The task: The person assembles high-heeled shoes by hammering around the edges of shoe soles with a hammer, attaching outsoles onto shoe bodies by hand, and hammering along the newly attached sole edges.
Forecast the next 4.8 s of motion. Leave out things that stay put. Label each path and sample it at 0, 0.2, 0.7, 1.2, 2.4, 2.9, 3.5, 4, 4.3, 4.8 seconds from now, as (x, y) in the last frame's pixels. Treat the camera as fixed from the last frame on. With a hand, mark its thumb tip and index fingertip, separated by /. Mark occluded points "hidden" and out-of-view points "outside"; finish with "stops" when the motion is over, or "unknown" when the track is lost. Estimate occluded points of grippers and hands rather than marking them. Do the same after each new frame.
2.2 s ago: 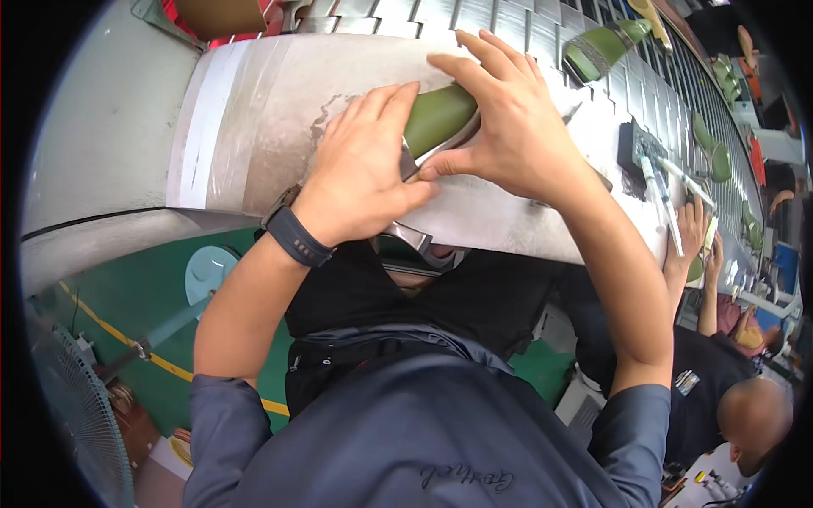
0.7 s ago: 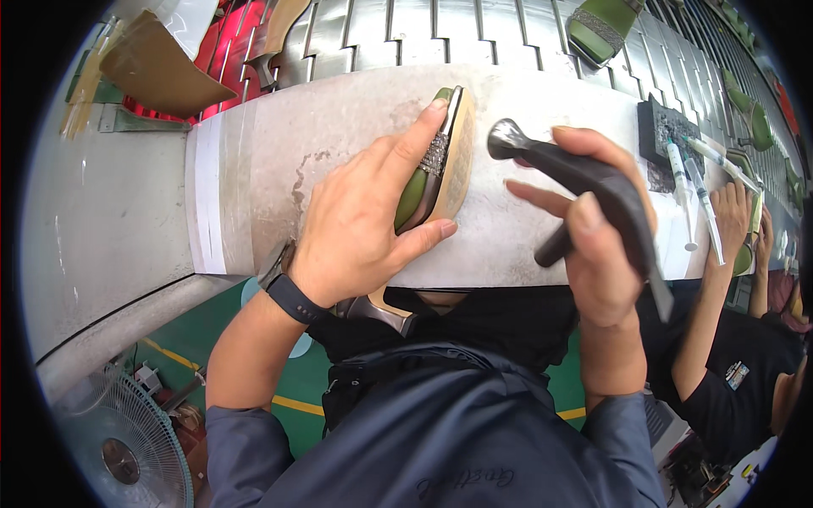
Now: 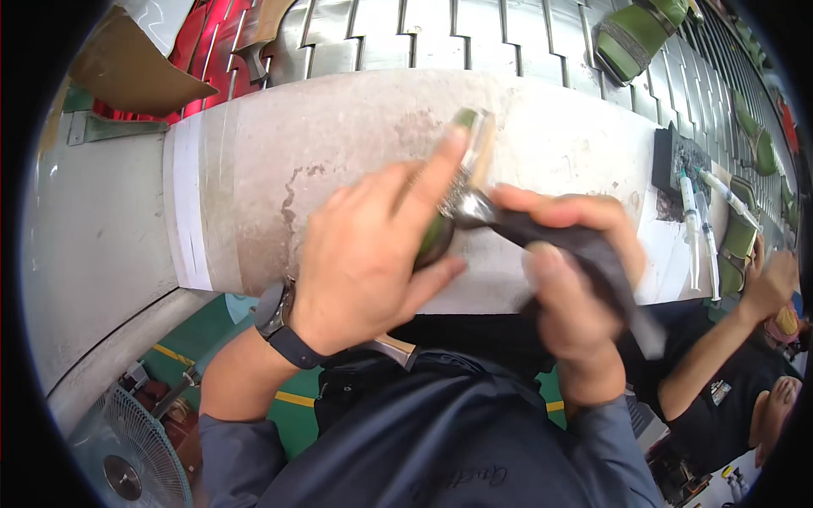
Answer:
high-heeled shoe on green last: (426, 235) (423, 231) (430, 224) (426, 227) (401, 230) (420, 218) (317, 245) (331, 362) (312, 383) (302, 234)
black cobbler's hammer: (572, 254) (574, 246) (589, 105) (548, 292) (461, 371) (567, 215) (568, 176) outside outside (470, 309)
left hand: (436, 258)/(445, 121) (433, 256)/(440, 120) (442, 262)/(447, 120) (435, 249)/(439, 117) (415, 230)/(403, 151) (462, 216)/(424, 136) (412, 269)/(340, 22) (459, 351)/(500, 302) (457, 402)/(427, 416) (395, 288)/(326, 270)
right hand: (575, 253)/(574, 192) (516, 242)/(533, 197) (552, 76)/(548, 69) (477, 273)/(502, 239) (403, 345)/(400, 320) (503, 194)/(506, 164) (535, 137)/(517, 127) outside/(617, 507) outside (448, 293)/(435, 277)

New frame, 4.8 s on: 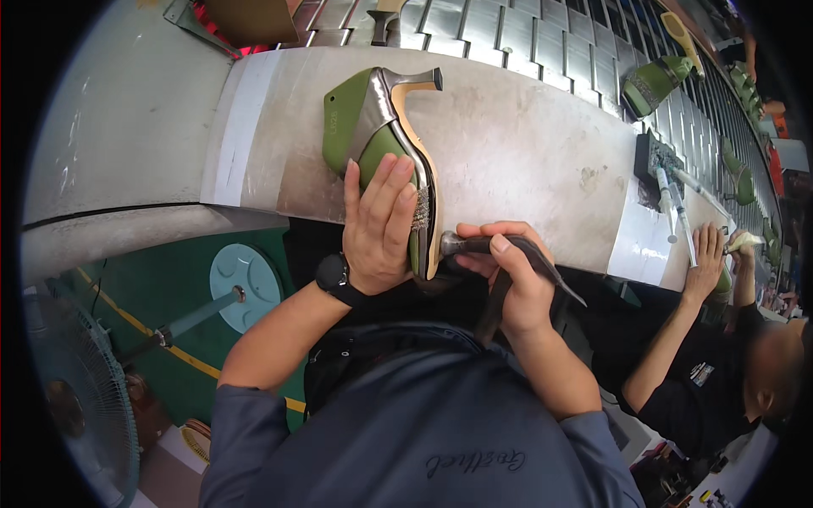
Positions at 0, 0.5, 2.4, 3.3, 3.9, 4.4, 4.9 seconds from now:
high-heeled shoe on green last: (385, 155) (384, 168) (396, 180) (407, 193) (407, 188) (411, 188) (407, 168)
black cobbler's hammer: (512, 254) (513, 233) (504, 246) (478, 97) (467, 97) (453, 67) (512, 141)
left hand: (447, 231)/(411, 181) (455, 245)/(409, 185) (423, 220)/(415, 194) (427, 230)/(419, 202) (389, 221)/(367, 87) (393, 212)/(365, 86) (393, 208)/(434, 107)
right hand: (497, 234)/(484, 223) (505, 212)/(487, 197) (466, 232)/(474, 197) (420, 88)/(420, 91) (425, 66)/(421, 86) (401, 54)/(406, 76) (470, 117)/(467, 133)

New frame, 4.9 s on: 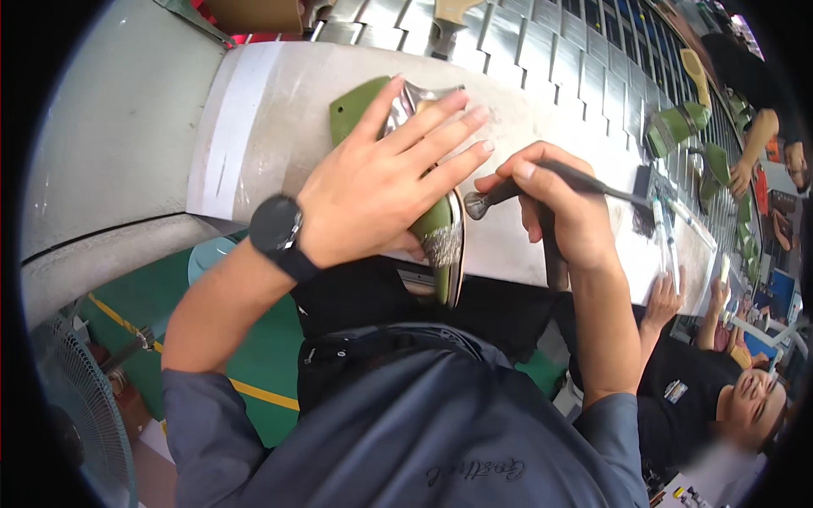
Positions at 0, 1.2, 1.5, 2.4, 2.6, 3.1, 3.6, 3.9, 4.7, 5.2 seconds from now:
high-heeled shoe on green last: (413, 178) (407, 168) (383, 126) (632, 73) stops
black cobbler's hammer: (549, 184) (571, 267) (582, 216) stops
tan outsole with heel: hidden outside outside outside outside outside (440, 137) (436, 152) (510, 130) (514, 144)
shoe body on green last: hidden hidden outside outside outside outside outside outside outside (351, 213)
left hand: (408, 234)/(473, 135) (437, 219)/(471, 161) (439, 159)/(447, 85) (447, 198)/(450, 174) (379, 37)/(361, 3) (370, 8)/outside outside outside outside (282, 232)/(251, 176)
right hand: (517, 160)/(507, 172) (541, 237)/(524, 221) (539, 249)/(570, 177) (593, 104)/(632, 98) (556, 173)/(574, 157) (552, 158)/(580, 127) (483, 215)/(495, 187) (488, 226)/(498, 202) (502, 211)/(525, 191) (508, 178)/(493, 207)

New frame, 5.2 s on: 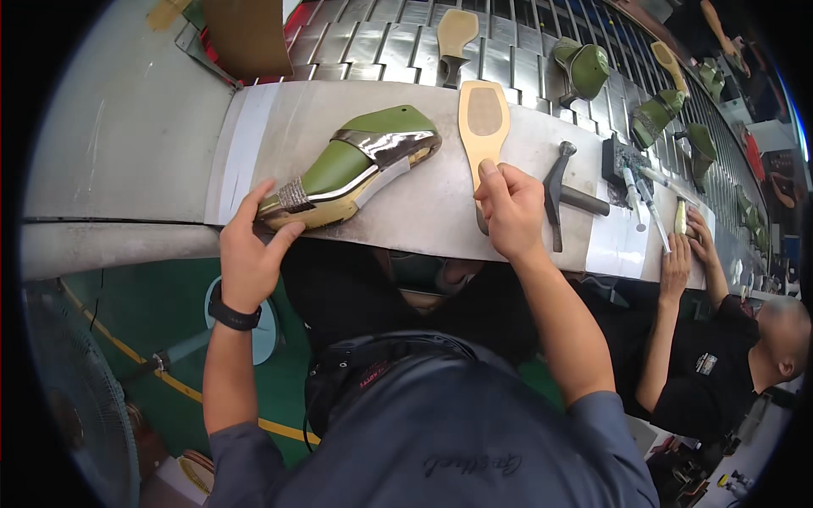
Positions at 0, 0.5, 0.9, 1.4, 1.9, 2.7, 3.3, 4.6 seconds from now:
tan outsole with heel: (484, 140) (495, 168) (520, 269) (481, 258) (456, 267) (434, 283) (452, 251) (294, 255)
shoe body on green last: (353, 165) (302, 80) (440, 153) hidden (238, 161) (168, 166) (231, 225) hidden
left hand: (302, 224)/(278, 178) (313, 36)/(314, 10) (414, 70)/(423, 37) (397, 93)/(502, 91) (481, 301)/(504, 119) (452, 204)/(492, 121) (393, 90)/(505, 98) (260, 203)/(318, 156)
right hand: (481, 165)/(476, 194) (505, 237)/(515, 229) (512, 281)/(498, 276) (471, 286)/(451, 294) (460, 305)/(442, 309) (440, 312)/(421, 314) (484, 272)/(447, 257) (388, 293)/(392, 310)

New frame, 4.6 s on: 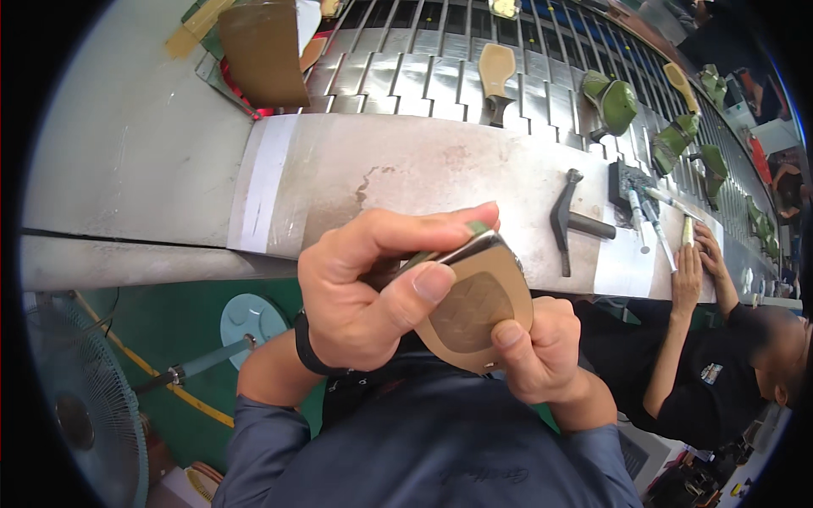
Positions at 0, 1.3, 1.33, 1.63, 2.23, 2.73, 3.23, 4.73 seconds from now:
tan outsole with heel: (475, 309) (419, 214) (426, 209) (466, 199) (399, 192) (510, 215) (434, 271) (420, 236)
shoe body on green last: (438, 267) (395, 207) (401, 202) (435, 213) (436, 191) (501, 241) (411, 259) (401, 229)
left hand: (439, 270)/(456, 225) (402, 101)/(417, 83) (405, 77)/(434, 62) (447, 71)/(473, 57) (383, 82)/(423, 54) (364, 198)/(416, 200) (425, 164)/(454, 178) (415, 128)/(432, 143)
right hand: (494, 322)/(482, 332) (441, 223)/(445, 250) (453, 203)/(446, 232) (483, 211)/(461, 236) (415, 244)/(427, 259) (611, 200)/(584, 186) (451, 239)/(457, 180) (435, 172)/(435, 149)

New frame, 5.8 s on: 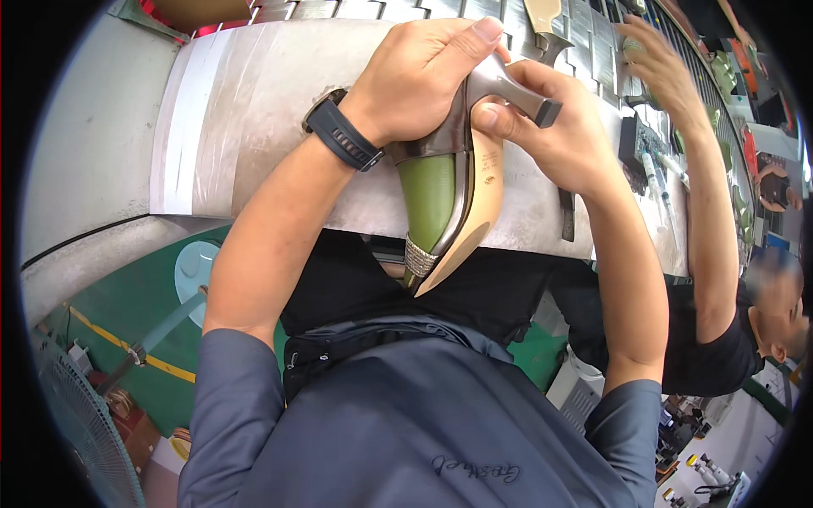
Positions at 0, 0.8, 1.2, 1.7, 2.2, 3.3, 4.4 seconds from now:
black cobbler's hammer: (567, 203) (567, 203) (567, 203) (567, 203) (567, 203) (567, 203) (582, 183)
tan outsole with heel: (483, 178) (491, 180) (490, 181) (491, 176) (476, 159) (469, 206) (504, 154)
shoe body on green last: (436, 171) (444, 173) (441, 175) (445, 171) (433, 157) (469, 163) (490, 138)
left hand: (491, 19)/(502, 53) (508, 30)/(503, 55) (501, 33)/(499, 53) (501, 33)/(499, 53) (428, 36)/(422, 32) (466, 227)/(462, 172) (503, 153)/(499, 79)
right hand: (474, 106)/(506, 92) (472, 113)/(477, 112) (479, 115)/(469, 105) (478, 151)/(481, 111) (461, 118)/(471, 93) (493, 187)/(503, 137) (593, 190)/(591, 158)

